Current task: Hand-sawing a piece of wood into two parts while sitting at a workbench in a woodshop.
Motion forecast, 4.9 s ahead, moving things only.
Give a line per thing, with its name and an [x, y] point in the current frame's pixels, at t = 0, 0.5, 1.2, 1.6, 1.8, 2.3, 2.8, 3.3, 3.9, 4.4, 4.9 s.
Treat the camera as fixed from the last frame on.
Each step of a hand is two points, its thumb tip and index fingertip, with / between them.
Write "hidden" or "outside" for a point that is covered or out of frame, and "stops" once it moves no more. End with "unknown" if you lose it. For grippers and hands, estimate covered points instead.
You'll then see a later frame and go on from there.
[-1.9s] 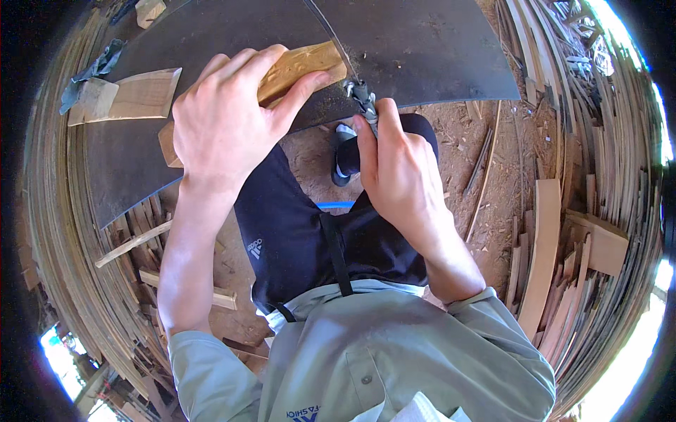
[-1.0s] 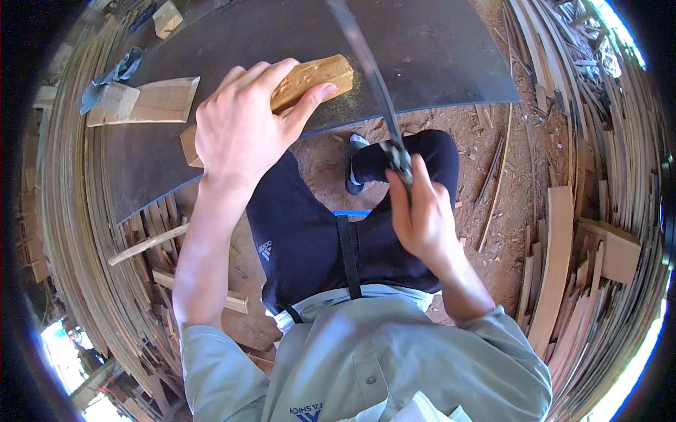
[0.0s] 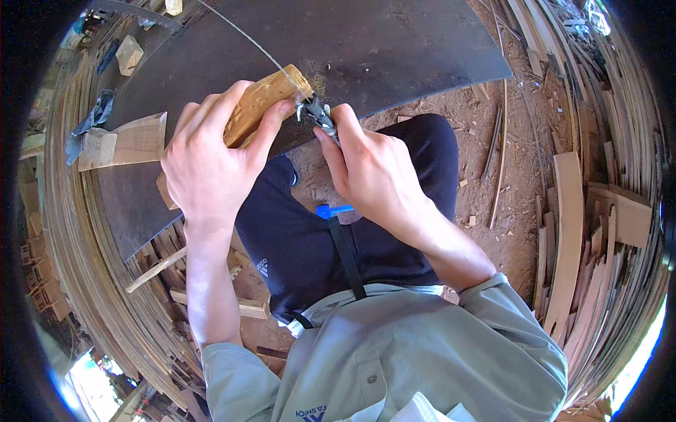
narrow hand saw with taped handle: [303, 95] [298, 99] [290, 98] [291, 96] [291, 96] [291, 95] [294, 102] [395, 195] [314, 81] stops
right hand: [320, 139]/[338, 131] [319, 141]/[337, 131] [313, 144]/[333, 134] [313, 141]/[332, 131] [312, 141]/[331, 132] [313, 141]/[331, 131] [317, 145]/[335, 139] [401, 231]/[412, 227] [324, 128]/[347, 125] stops

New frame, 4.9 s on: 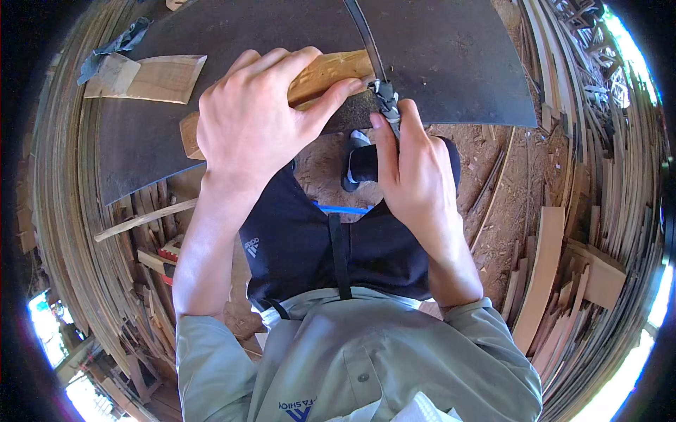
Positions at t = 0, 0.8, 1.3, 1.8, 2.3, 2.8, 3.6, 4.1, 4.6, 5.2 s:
yellow-brown wooden block: [298, 85] [305, 86] [309, 86] [305, 89] [302, 87] [304, 87] [309, 88] [305, 88] [313, 87] [304, 100]
narrow hand saw with taped handle: [380, 76] [480, 185] [380, 86] [362, 85] [358, 85] [381, 162] [381, 81] [394, 161] [451, 101] [441, 81]
left hand: [347, 87]/[311, 56] [356, 89]/[315, 58] [354, 91]/[317, 60] [347, 91]/[315, 62] [344, 91]/[316, 61] [344, 90]/[310, 63] [356, 89]/[318, 61] [350, 87]/[311, 59] [350, 91]/[329, 55] [366, 78]/[364, 73]
right hand: [371, 121]/[392, 127] [449, 217]/[455, 207] [374, 130]/[395, 134] [367, 129]/[389, 135] [364, 131]/[385, 130] [380, 201]/[396, 197] [373, 126]/[393, 129] [385, 201]/[398, 189] [412, 148]/[420, 145] [401, 129]/[409, 123]

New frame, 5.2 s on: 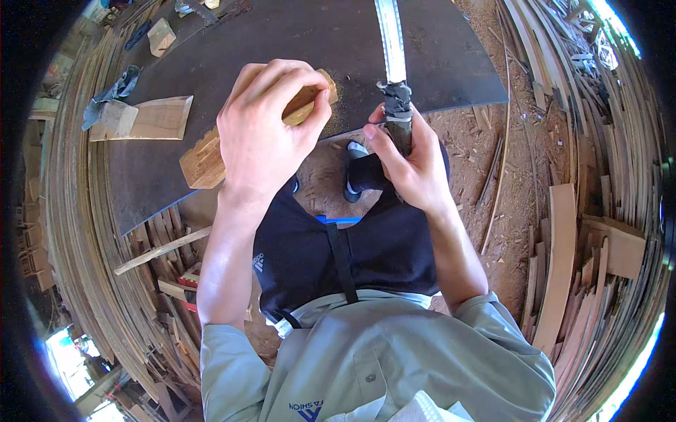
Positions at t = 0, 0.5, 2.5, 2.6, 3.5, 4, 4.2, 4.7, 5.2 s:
narrow hand saw with taped handle: [396, 79] [396, 90] [334, 110] [332, 111] [404, 204] [335, 96] [335, 95] [344, 113] [428, 175]
left hand: [323, 92]/[318, 88] [333, 91]/[317, 76] [312, 98]/[295, 79] [311, 99]/[294, 79] [314, 101]/[296, 76] [312, 104]/[296, 76] [310, 104]/[295, 76] [313, 100]/[296, 75] [318, 102]/[298, 75]
right hand: [367, 131]/[376, 124] [369, 141]/[378, 134] [344, 150]/[362, 146] [342, 152]/[360, 145] [392, 233]/[402, 230] [336, 138]/[353, 135] [336, 135]/[356, 134] [346, 157]/[362, 152] [416, 216]/[423, 208]

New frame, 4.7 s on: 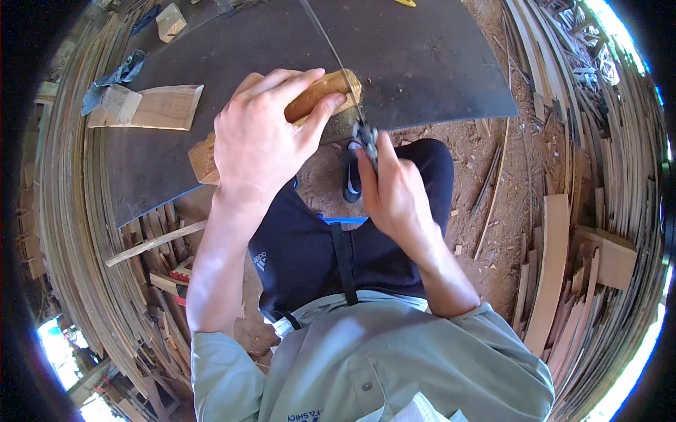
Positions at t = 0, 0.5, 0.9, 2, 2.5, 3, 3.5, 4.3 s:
narrow hand saw with taped handle: [359, 115] [436, 182] [354, 112] [346, 120] [395, 199] [362, 102] [359, 98] [356, 107]
right hand: [359, 160]/[374, 155] [422, 221]/[429, 213] [357, 152]/[376, 149] [353, 165]/[370, 163] [392, 230]/[403, 230] [358, 146]/[373, 146] [354, 140]/[371, 143] [355, 151]/[373, 149]

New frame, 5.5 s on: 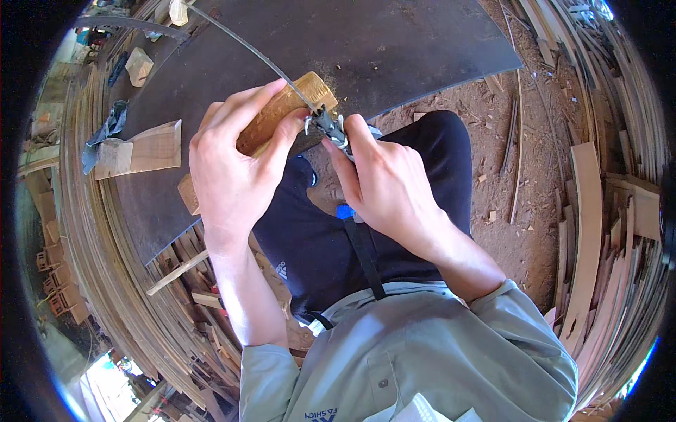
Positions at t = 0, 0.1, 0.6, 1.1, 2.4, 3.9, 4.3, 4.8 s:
yellow-brown wooden block: [259, 131] [260, 130] [258, 130] [257, 131] [268, 120] [270, 121] [269, 121] [237, 130]
narrow hand saw with taped handle: [315, 109] [316, 108] [313, 111] [314, 115] [351, 101] [391, 174] [421, 178] [345, 94]
left hand: [296, 114]/[279, 85] [297, 114]/[279, 84] [293, 116]/[276, 85] [293, 118]/[276, 85] [311, 104]/[283, 77] [306, 111]/[285, 81] [305, 106]/[281, 80] [275, 105]/[252, 86]
right hand: [331, 150]/[353, 144] [332, 151]/[354, 146] [329, 151]/[352, 145] [329, 152]/[351, 143] [355, 149]/[375, 144] [394, 212]/[405, 204] [408, 220]/[420, 218] [355, 141]/[371, 136]

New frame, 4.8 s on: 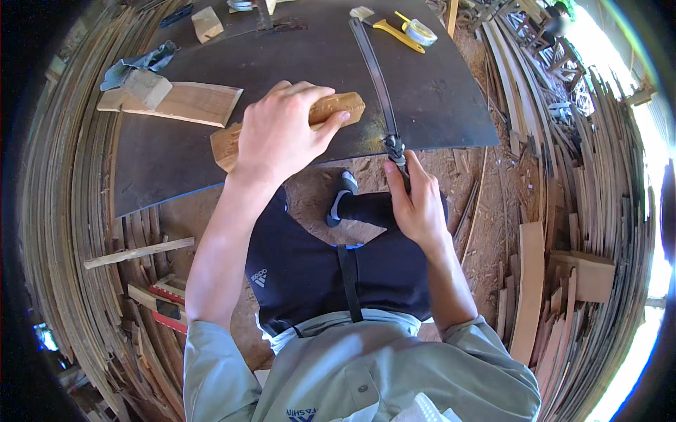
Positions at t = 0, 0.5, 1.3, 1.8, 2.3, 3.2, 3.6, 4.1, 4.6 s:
yellow-brown wooden block: [301, 121] [305, 120] [270, 130] [299, 118] stops
narrow hand saw with taped handle: [392, 131] [433, 112] [435, 67] [355, 120] [349, 123] [346, 124] [346, 124] [344, 125] [355, 168]
left hand: [346, 116]/[328, 95] [342, 114]/[327, 97] [284, 145]/[260, 103] [334, 124]/[315, 98] [335, 118]/[309, 100] stops
right hand: [389, 165]/[398, 166] [427, 145]/[434, 149] [429, 105]/[433, 104] [359, 160]/[373, 149] [352, 162]/[367, 157] [351, 164]/[366, 156] [350, 165]/[366, 155] [349, 167]/[364, 160] [357, 207]/[369, 200]

